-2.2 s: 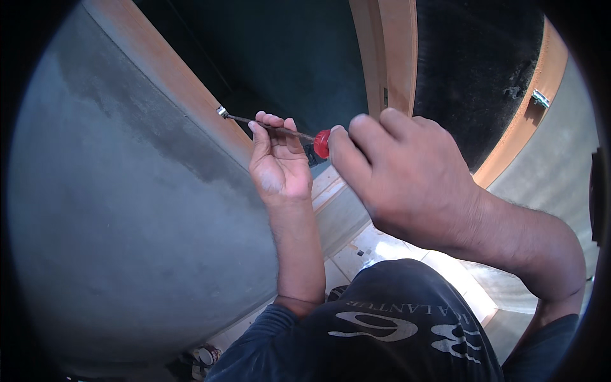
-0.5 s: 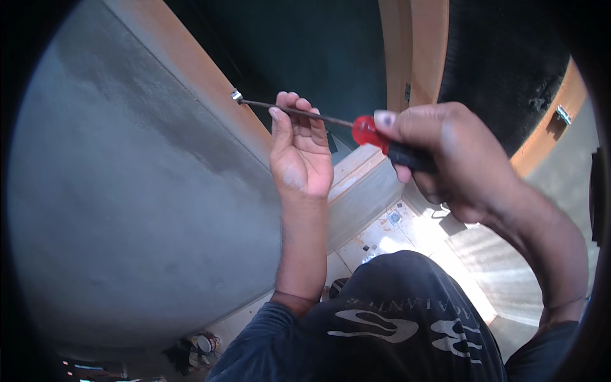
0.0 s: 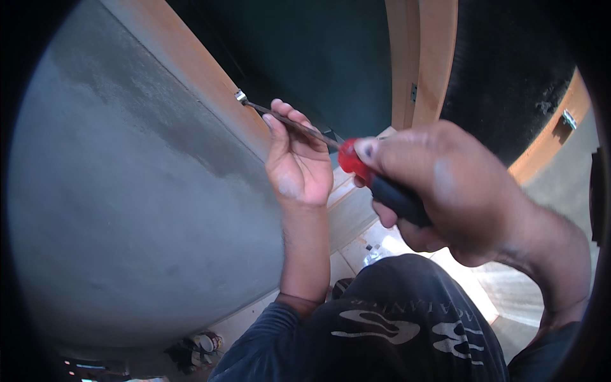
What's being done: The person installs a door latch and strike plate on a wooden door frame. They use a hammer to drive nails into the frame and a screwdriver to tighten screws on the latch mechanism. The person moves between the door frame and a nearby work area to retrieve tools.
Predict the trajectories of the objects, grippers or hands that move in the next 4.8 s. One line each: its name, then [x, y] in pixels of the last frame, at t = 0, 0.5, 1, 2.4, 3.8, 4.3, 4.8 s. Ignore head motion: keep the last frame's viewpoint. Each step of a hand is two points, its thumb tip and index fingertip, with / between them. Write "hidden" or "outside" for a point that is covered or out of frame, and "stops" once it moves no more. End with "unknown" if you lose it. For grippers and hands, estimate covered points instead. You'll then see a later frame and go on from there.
red and black screwdriver: [350, 154] [361, 156] [352, 157] [318, 125] [423, 152] [328, 60] [306, 59]
left hand: [268, 123]/[278, 108] [267, 120]/[280, 103] [265, 120]/[272, 106] [267, 113]/[273, 104] [201, 113]/[191, 95] [204, 120]/[198, 98] [209, 119]/[202, 97]
right hand: [367, 186]/[380, 198] [362, 171]/[371, 149] [377, 194]/[392, 186] [359, 152]/[373, 185] [433, 149]/[411, 154] [312, 55]/[309, 56] [292, 57]/[287, 55]

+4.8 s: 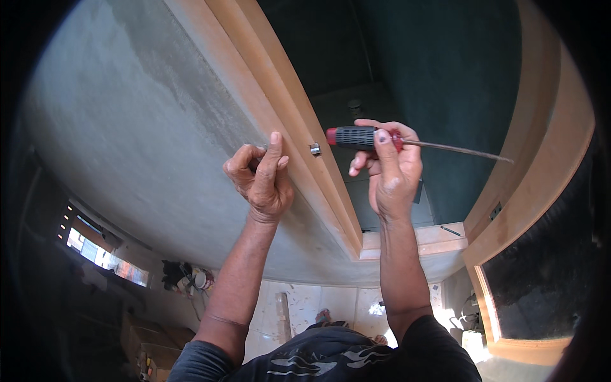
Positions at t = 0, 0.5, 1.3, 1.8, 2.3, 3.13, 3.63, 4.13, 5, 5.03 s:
red and black screwdriver: [399, 141] [405, 229] [431, 342] [414, 340] [405, 343] [389, 311] [374, 276] [373, 266] [341, 289] [338, 290]
small metal screw: hidden hidden [388, 230] [365, 230] [351, 229] [328, 168] [321, 145] [321, 145] hidden hidden
left hand: [284, 153]/[280, 135] [284, 149]/[277, 127] [378, 225]/[384, 232] [356, 223]/[362, 228] [341, 223]/[351, 227] [324, 176]/[337, 172] [321, 155]/[329, 150] [322, 150]/[329, 148] [313, 185]/[323, 180] [313, 186]/[323, 180]
right hand: [384, 134]/[384, 125] [395, 239]/[398, 225] [426, 359]/[443, 339] [411, 356]/[425, 338] [407, 361]/[414, 339] [375, 352]/[397, 331] [352, 334]/[376, 308] [345, 328]/[372, 300] [329, 341]/[331, 312] [331, 342]/[331, 312]

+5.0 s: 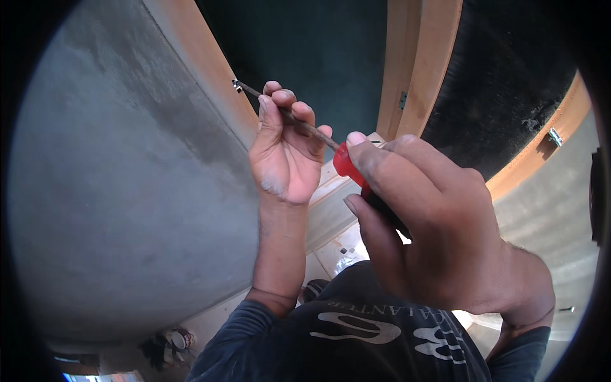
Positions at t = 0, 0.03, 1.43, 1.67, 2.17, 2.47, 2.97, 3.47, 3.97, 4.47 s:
red and black screwdriver: [346, 158] [344, 160] [358, 129] [363, 80] [357, 130] [357, 130] [347, 126] [346, 129] [349, 106] [347, 106]
left hand: [255, 102]/[266, 86] [255, 102]/[267, 87] [252, 81]/[264, 73] [264, 85]/[268, 76] [276, 109]/[280, 106] [278, 110]/[282, 105] [270, 111]/[278, 104] [268, 108]/[275, 101] [267, 98]/[275, 99] [262, 98]/[272, 92]
right hand: [378, 209]/[365, 158] [380, 208]/[364, 159] [400, 152]/[383, 128] [361, 139]/[373, 119] [373, 126]/[382, 156] [364, 152]/[363, 109] [356, 147]/[375, 123] [348, 139]/[360, 139] [368, 144]/[389, 143] [364, 125]/[380, 145]

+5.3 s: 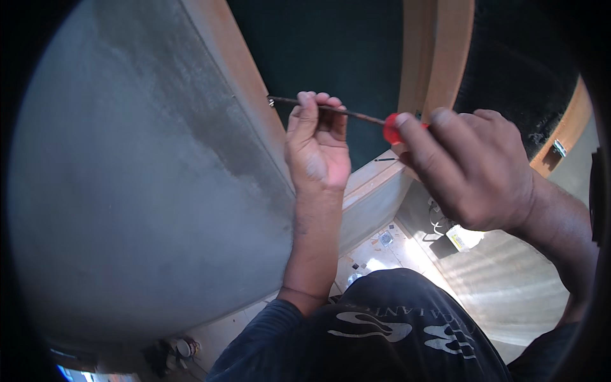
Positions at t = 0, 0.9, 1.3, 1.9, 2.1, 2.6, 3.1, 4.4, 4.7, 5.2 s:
red and black screwdriver: [392, 127] [379, 123] [375, 124] [358, 120] [443, 118] [413, 131] [360, 56] [362, 68] stops
left hand: [298, 104]/[308, 99] [296, 103]/[302, 99] [292, 99]/[300, 99] [290, 98]/[299, 99] [292, 122]/[294, 125] [226, 66]/[233, 50] [216, 74]/[228, 57] [223, 69]/[231, 54] [223, 72]/[236, 54] [227, 75]/[238, 51]
right hand: [405, 151]/[422, 134] [404, 155]/[407, 123] [409, 157]/[410, 117] [395, 153]/[406, 144] [462, 146]/[463, 123] [412, 94]/[410, 102] [390, 31]/[387, 37] [405, 50]/[393, 54] [409, 55]/[397, 58] [404, 54]/[392, 55]

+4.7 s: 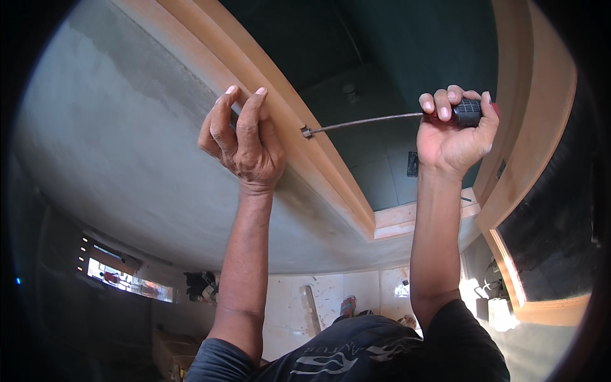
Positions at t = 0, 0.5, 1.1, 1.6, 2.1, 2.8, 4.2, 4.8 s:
red and black screwdriver: [424, 115] [426, 112] [447, 237] [425, 285] [355, 307] [316, 310] [312, 331] [309, 336]
wooden door with dark glass panel: [559, 205] [559, 205] [559, 205] [559, 205] hidden [450, 111] [438, 65] [455, 37]
left hand: [259, 108]/[267, 93] [266, 108]/[268, 90] [340, 173]/[325, 134] [429, 301]/[437, 271] [352, 315]/[350, 309] [319, 320]/[313, 314] [315, 335]/[311, 334] [315, 341]/[309, 341]
right hand: [490, 101]/[472, 104] [486, 97]/[469, 97] [464, 204]/[466, 200] [518, 323]/[533, 313] unknown

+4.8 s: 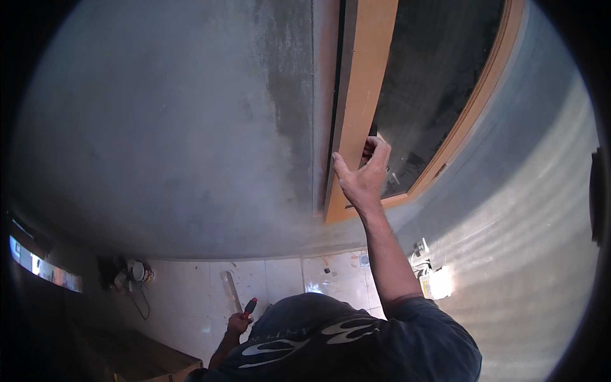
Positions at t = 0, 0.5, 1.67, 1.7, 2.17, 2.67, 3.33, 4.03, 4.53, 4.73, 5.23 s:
red and black screwdriver: [245, 314] [247, 321] [249, 322] [250, 325] [256, 378] [193, 364] [125, 327] [58, 310] [50, 298] [54, 294] hidden
wooden door with dark glass panel: [430, 76] [423, 78] [403, 108] [403, 108] [403, 108] [403, 108] hidden hidden hidden hidden hidden
left hand: [253, 319]/[245, 320] [254, 324]/[248, 324] [258, 326]/[249, 327] [258, 328]/[249, 330] [261, 378]/[256, 381] [197, 361]/[197, 364] [124, 321]/[126, 324] [57, 310]/[58, 307] [50, 297]/[50, 295] [54, 293]/[52, 291] [76, 316]/[76, 318]
right hand: [338, 155]/[366, 139] [335, 140]/[361, 132] [353, 179]/[360, 182] [348, 192]/[355, 196] [329, 310]/[333, 306] [289, 288]/[295, 286] [182, 274]/[186, 268] [66, 219]/[65, 212] [76, 197]/[79, 192] [85, 192]/[90, 189] [101, 248]/[107, 249]

